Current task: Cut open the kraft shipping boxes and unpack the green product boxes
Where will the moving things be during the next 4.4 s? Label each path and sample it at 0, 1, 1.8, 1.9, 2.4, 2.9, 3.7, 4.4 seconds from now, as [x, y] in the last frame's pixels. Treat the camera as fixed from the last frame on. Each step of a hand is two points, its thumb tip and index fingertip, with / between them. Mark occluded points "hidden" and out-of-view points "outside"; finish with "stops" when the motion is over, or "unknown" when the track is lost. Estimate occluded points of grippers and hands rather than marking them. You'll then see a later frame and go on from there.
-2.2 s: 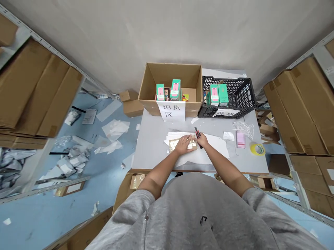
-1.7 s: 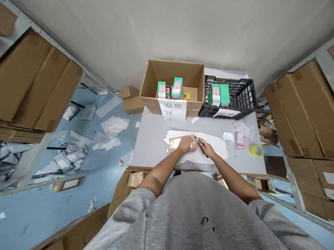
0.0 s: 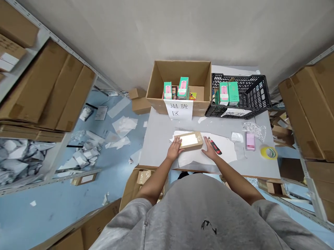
small kraft shipping box: [189, 141] [189, 135] [190, 133] [190, 133] hidden hidden [190, 134] [188, 134]
red and black utility knife: [215, 147] [215, 147] [212, 138] [196, 133] [185, 132] [190, 132] [213, 132] [205, 132]
left hand: [184, 148]/[183, 139] [185, 135]/[177, 128] [188, 137]/[179, 131] [187, 135]/[180, 132] unknown
right hand: [202, 149]/[203, 137] [199, 132]/[201, 131] [212, 139]/[211, 135] [198, 135]/[196, 131] [188, 134]/[183, 131] [193, 134]/[189, 132] [211, 134]/[212, 131] [199, 132]/[203, 131]

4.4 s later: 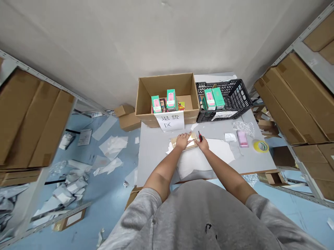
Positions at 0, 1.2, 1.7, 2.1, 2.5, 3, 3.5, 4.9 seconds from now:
red and black utility knife: [200, 138] [199, 145] [199, 144] [199, 145] [198, 145] [197, 144] [197, 146] [205, 148]
left hand: [194, 140]/[192, 132] [192, 138]/[189, 133] [192, 137]/[189, 132] [195, 139]/[195, 132] [194, 138]/[194, 133] [194, 137]/[193, 133] [194, 137]/[193, 133] [201, 151]/[195, 145]
right hand: [195, 139]/[198, 137] [198, 142]/[197, 144] [198, 141]/[197, 142] [199, 143]/[197, 144] [197, 142]/[196, 143] [197, 141]/[196, 142] [197, 143]/[196, 144] [204, 148]/[202, 143]

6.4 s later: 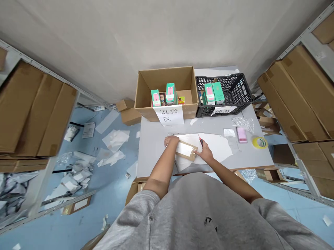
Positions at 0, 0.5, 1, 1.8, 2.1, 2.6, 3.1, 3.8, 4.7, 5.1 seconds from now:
red and black utility knife: [201, 142] [202, 139] [200, 138] [195, 141] [192, 144] [190, 143] [192, 143] [196, 137] [202, 146] [202, 146]
right hand: [194, 151]/[201, 140] [196, 140]/[200, 136] [191, 141]/[198, 137] [196, 140]/[197, 141] [194, 140]/[194, 143] [193, 141]/[192, 143] [194, 142]/[193, 142] [191, 138]/[197, 137] [200, 145]/[200, 142] [202, 146]/[200, 142]

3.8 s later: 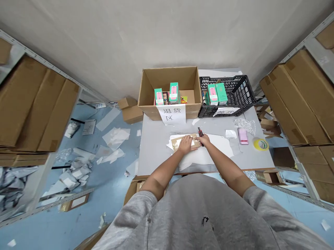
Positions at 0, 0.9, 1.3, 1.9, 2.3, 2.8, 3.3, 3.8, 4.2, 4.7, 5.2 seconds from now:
red and black utility knife: [200, 135] [205, 145] [206, 145] [211, 141] [205, 140] [200, 144] stops
left hand: [197, 148]/[193, 140] [199, 147]/[195, 143] [199, 147]/[195, 144] [184, 142]/[180, 135] [183, 142]/[176, 135] [178, 142]/[171, 138] [177, 145]/[174, 133] [171, 142]/[169, 133] [174, 143]/[173, 134] [182, 148]/[173, 134] [182, 150]/[178, 132]
right hand: [193, 138]/[199, 137] [202, 145]/[202, 142] [203, 146]/[202, 142] [209, 148]/[209, 139] [205, 143]/[205, 137] [193, 139]/[191, 136] [195, 147]/[189, 133] [193, 143]/[191, 134] [198, 138]/[202, 132] [187, 146]/[196, 133] [187, 146]/[193, 130]

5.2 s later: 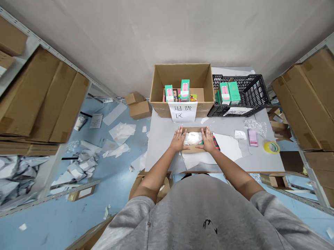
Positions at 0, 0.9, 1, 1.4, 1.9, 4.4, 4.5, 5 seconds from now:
left hand: [190, 148]/[187, 130] [189, 147]/[187, 129] [189, 143]/[187, 130] [190, 143]/[193, 140] [187, 138]/[187, 136] [195, 116]/[194, 115] [193, 116]/[192, 113] [192, 115]/[193, 112]
right hand: [195, 145]/[202, 129] [196, 144]/[198, 129] [198, 141]/[198, 130] [199, 141]/[198, 139] [199, 142]/[197, 138] [198, 135]/[204, 121] [198, 134]/[202, 121] [197, 125]/[199, 114]

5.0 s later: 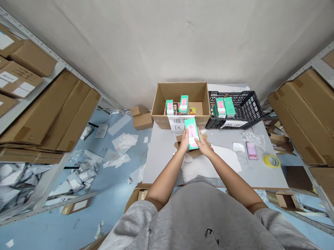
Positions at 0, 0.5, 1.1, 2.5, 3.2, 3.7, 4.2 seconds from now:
green product box: [192, 133] [191, 134] [195, 136] [194, 135] [195, 139] [189, 140] [170, 105]
right hand: [194, 137]/[197, 126] [197, 136]/[199, 126] [195, 138]/[198, 128] [195, 144]/[195, 135] [199, 142]/[197, 132] [194, 144]/[192, 132] [173, 107]/[173, 100]

